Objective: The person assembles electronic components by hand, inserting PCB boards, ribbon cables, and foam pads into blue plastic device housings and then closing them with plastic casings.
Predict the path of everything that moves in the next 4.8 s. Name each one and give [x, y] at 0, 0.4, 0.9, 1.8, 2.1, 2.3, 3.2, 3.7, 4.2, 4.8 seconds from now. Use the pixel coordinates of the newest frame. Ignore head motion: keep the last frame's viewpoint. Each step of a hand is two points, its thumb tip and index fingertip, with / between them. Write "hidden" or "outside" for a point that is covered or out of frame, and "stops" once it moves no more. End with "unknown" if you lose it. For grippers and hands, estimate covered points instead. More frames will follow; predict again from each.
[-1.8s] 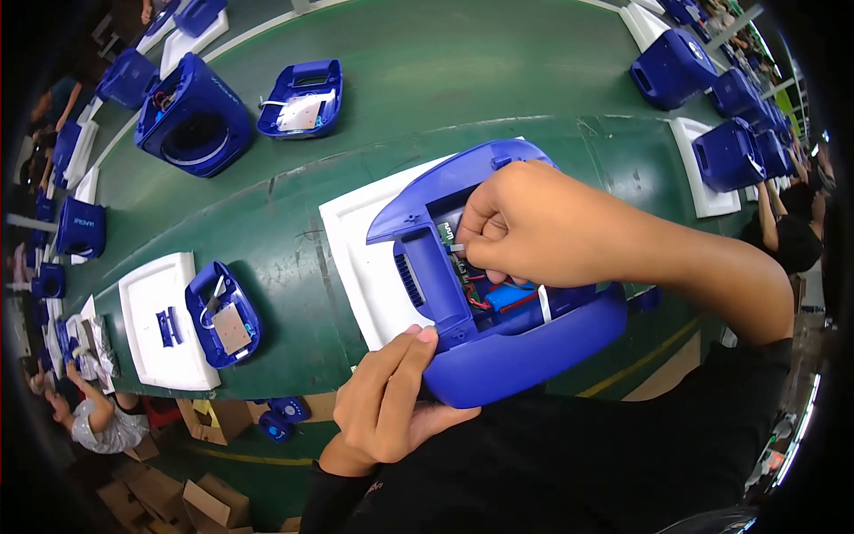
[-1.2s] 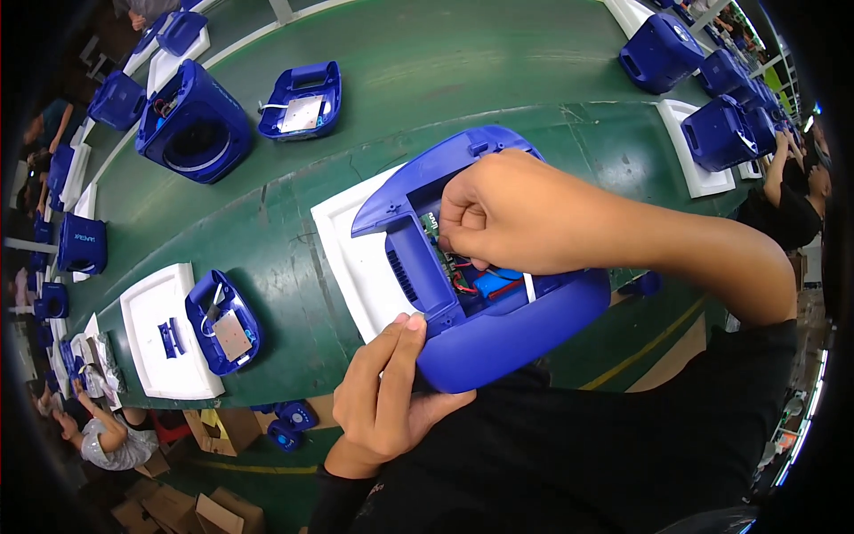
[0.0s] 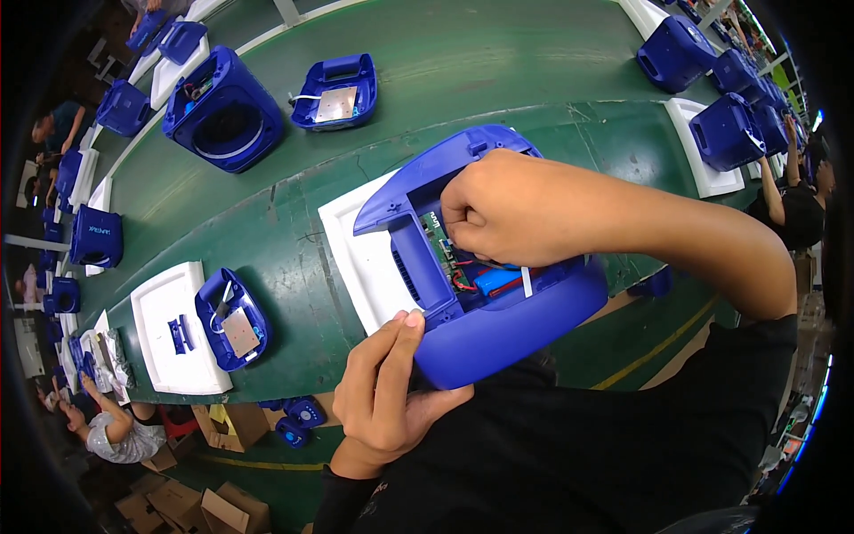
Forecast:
blue speaker housing: [447, 230] [447, 230] [447, 230] [447, 230] [447, 230] [447, 230] [461, 343] [531, 37] [569, 30] [569, 42]
blue top cover with buttons: [511, 327] [512, 327] [510, 329] [509, 328] [508, 318] [500, 280] [443, 318] outside outside outside
blue top cover with buttons: [335, 92] [335, 92] [335, 92] [335, 92] [335, 92] [335, 92] [335, 92] [335, 92] [335, 92] [436, 69]
left hand: [464, 360]/[413, 313] [466, 361]/[413, 311] [465, 361]/[413, 314] [454, 356]/[415, 317] [428, 354]/[402, 308] [397, 293]/[339, 232] [354, 232]/[352, 210] [383, 253]/[367, 229] stops
right hand: [471, 231]/[477, 237] [468, 232]/[471, 238] [448, 244]/[480, 242] [488, 222]/[513, 208] [621, 304]/[597, 232] [582, 255]/[576, 161] [508, 156]/[485, 140] outside outside [491, 66]/[493, 59]

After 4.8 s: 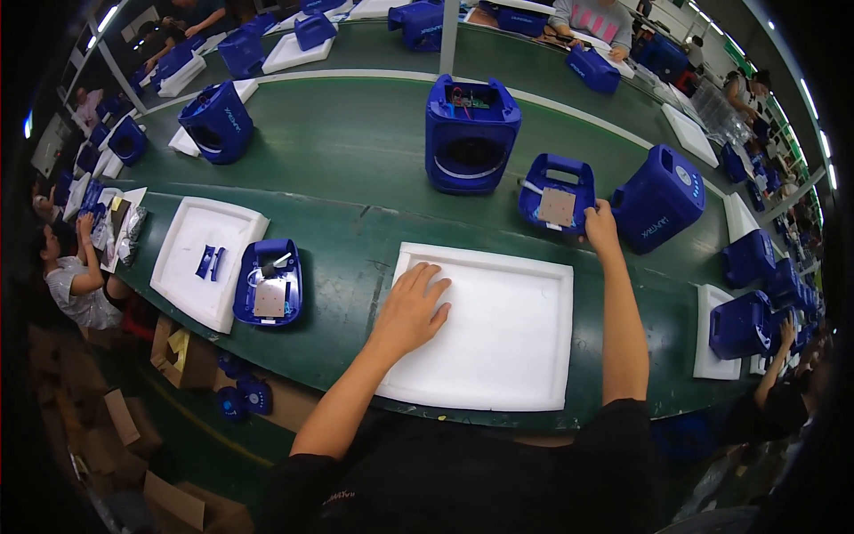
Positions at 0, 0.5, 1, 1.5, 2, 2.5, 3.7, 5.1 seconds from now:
blue speaker housing: [471, 135] [471, 135] [470, 140] [485, 146] [492, 318] [482, 310] stops
blue top cover with buttons: [558, 195] [455, 301] [408, 345] [405, 349] [391, 454] [434, 495] [449, 418] [487, 403]
left hand: [442, 305]/[444, 283] [417, 280]/[440, 289] [391, 340]/[385, 329] [381, 334]/[368, 315] [320, 443]/[317, 394] [376, 485]/[370, 458] [390, 428]/[369, 380] [445, 408]/[431, 358]
right hand: [583, 207]/[585, 201] [507, 338]/[495, 318] [438, 119]/[463, 99] [498, 139]/[518, 119] [527, 403]/[523, 366] [442, 449]/[412, 430] [519, 338]/[511, 319] [488, 317]/[494, 329]

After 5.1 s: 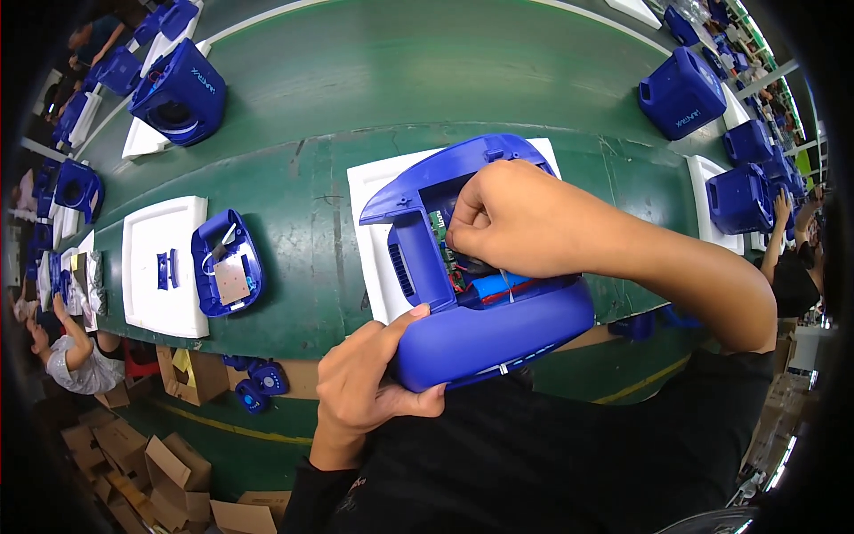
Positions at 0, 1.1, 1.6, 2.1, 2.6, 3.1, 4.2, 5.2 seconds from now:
blue speaker housing: [460, 220] [460, 220] [460, 220] [460, 220] [460, 220] [460, 220] [480, 305] [512, 52]
blue top cover with buttons: [494, 334] [491, 332] [494, 330] [495, 331] [490, 333] [507, 324] [469, 239] [534, 3]
left hand: [445, 361]/[410, 305] [435, 357]/[406, 308] [436, 355]/[411, 305] [436, 356]/[413, 303] [441, 357]/[405, 309] [436, 356]/[391, 301] [394, 225]/[378, 199] [278, 303]/[275, 298]
right hand: [470, 232]/[482, 245] [463, 233]/[476, 237] [449, 237]/[469, 237] [460, 236]/[489, 219] [554, 234]/[566, 225] [590, 336]/[596, 272] [559, 187]/[547, 153] outside/[560, 11]

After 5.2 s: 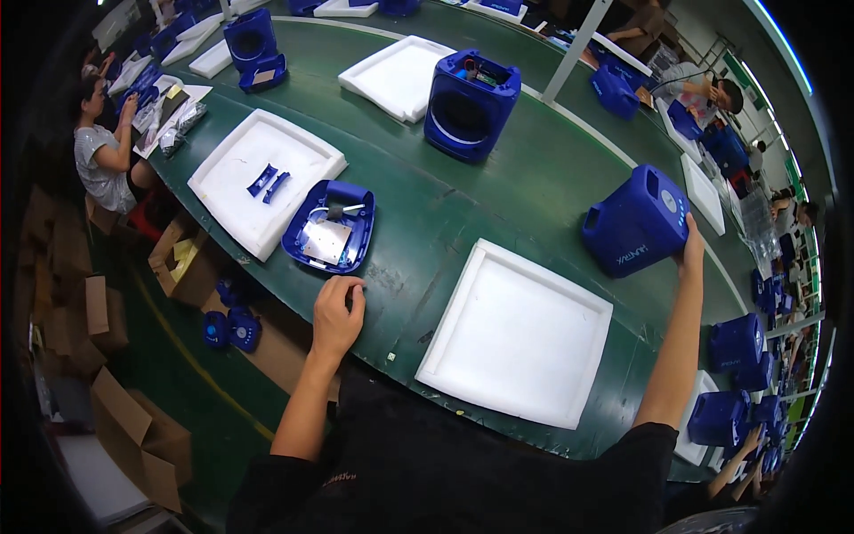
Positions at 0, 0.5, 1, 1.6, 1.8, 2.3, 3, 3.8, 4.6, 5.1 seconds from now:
blue speaker housing: [627, 230] [705, 314] stops
blue top cover with buttons: [664, 204] [690, 233] stops
blue speaker housing: [471, 105] [478, 106] [495, 123] [533, 153] [582, 199] [578, 347] [574, 339] stops
blue top cover with buttons: [330, 228] [330, 228] [330, 228] [330, 228] [336, 227] [329, 229] [375, 305] [374, 412] [382, 393] [395, 420]
left hand: [359, 288]/[361, 282] [365, 288]/[365, 284] [366, 289]/[365, 285] [375, 258]/[374, 247] [356, 197]/[343, 190] [383, 186]/[362, 187] [354, 337]/[351, 279] [344, 433]/[376, 418] [341, 444]/[354, 435] [340, 426]/[352, 386]
right hand: [688, 210]/[676, 217] [516, 83]/[522, 75] [480, 86]/[509, 90] [565, 148]/[584, 133] [620, 248]/[643, 215] [569, 421]/[593, 389] [444, 383]/[422, 375] [423, 401]/[395, 379] [447, 387]/[440, 372] [463, 413]/[450, 389]

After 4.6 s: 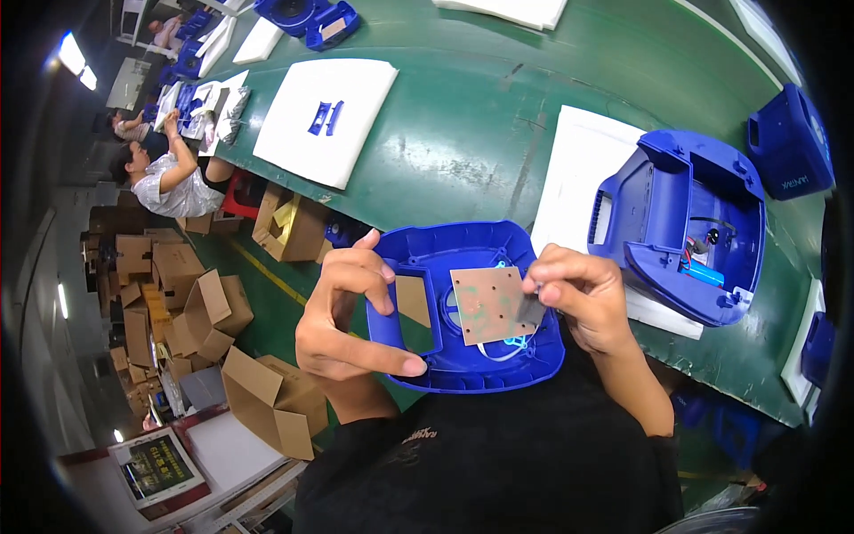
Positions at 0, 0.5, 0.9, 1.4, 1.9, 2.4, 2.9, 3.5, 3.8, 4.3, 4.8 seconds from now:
blue top cover with buttons: [464, 307] [485, 342] [534, 354] [652, 315] [661, 308] [661, 307] [667, 306] stops
left hand: [409, 375]/[416, 364] [413, 353]/[421, 304] [461, 349]/[478, 292] [600, 291]/[582, 224] [604, 312]/[603, 260] [599, 303]/[620, 247] [604, 304]/[625, 246] [600, 303]/[625, 242] stops
right hand: [538, 292]/[527, 273] [553, 327]/[533, 295] [613, 357]/[609, 332] [759, 182]/[747, 166] [699, 214]/[697, 220] [687, 219]/[686, 232] [693, 221]/[692, 231] [687, 222]/[685, 230] [686, 218]/[685, 226] [692, 214]/[690, 219] [690, 221]/[689, 227]

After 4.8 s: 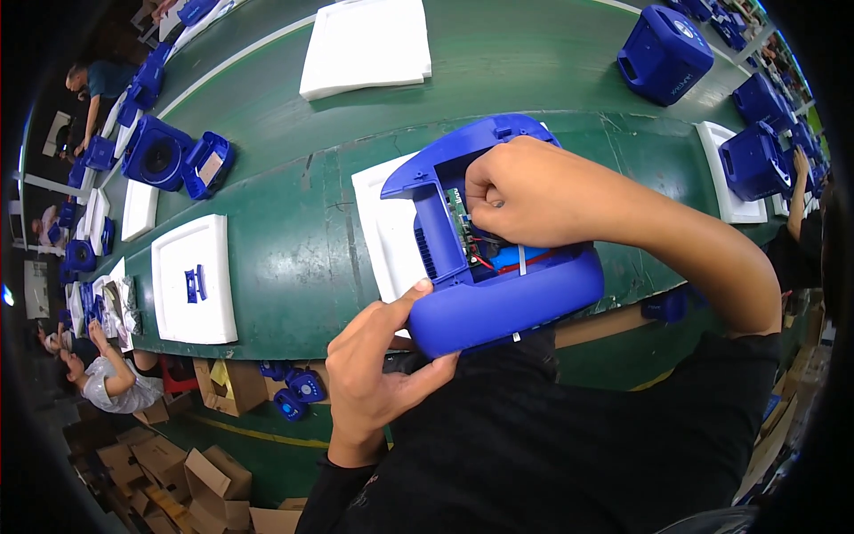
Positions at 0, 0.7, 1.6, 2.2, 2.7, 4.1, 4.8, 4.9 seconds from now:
blue speaker housing: [471, 207] [471, 207] [471, 207] [471, 207] [471, 207] [465, 150] [457, 4] [441, 6]
blue top cover with buttons: [504, 300] [507, 302] [506, 303] [505, 310] [488, 260] [505, 79] outside outside
left hand: [444, 339]/[422, 281] [444, 338]/[423, 279] [443, 337]/[423, 276] [439, 339]/[422, 282] [415, 294]/[353, 220] [305, 244]/[303, 237] [314, 237]/[314, 235] [310, 245]/[310, 242]
right hand: [488, 211]/[497, 214] [487, 208]/[496, 213] [474, 207]/[505, 204] [602, 242]/[604, 237] [587, 262]/[583, 197] [576, 36]/[552, 34] outside outside

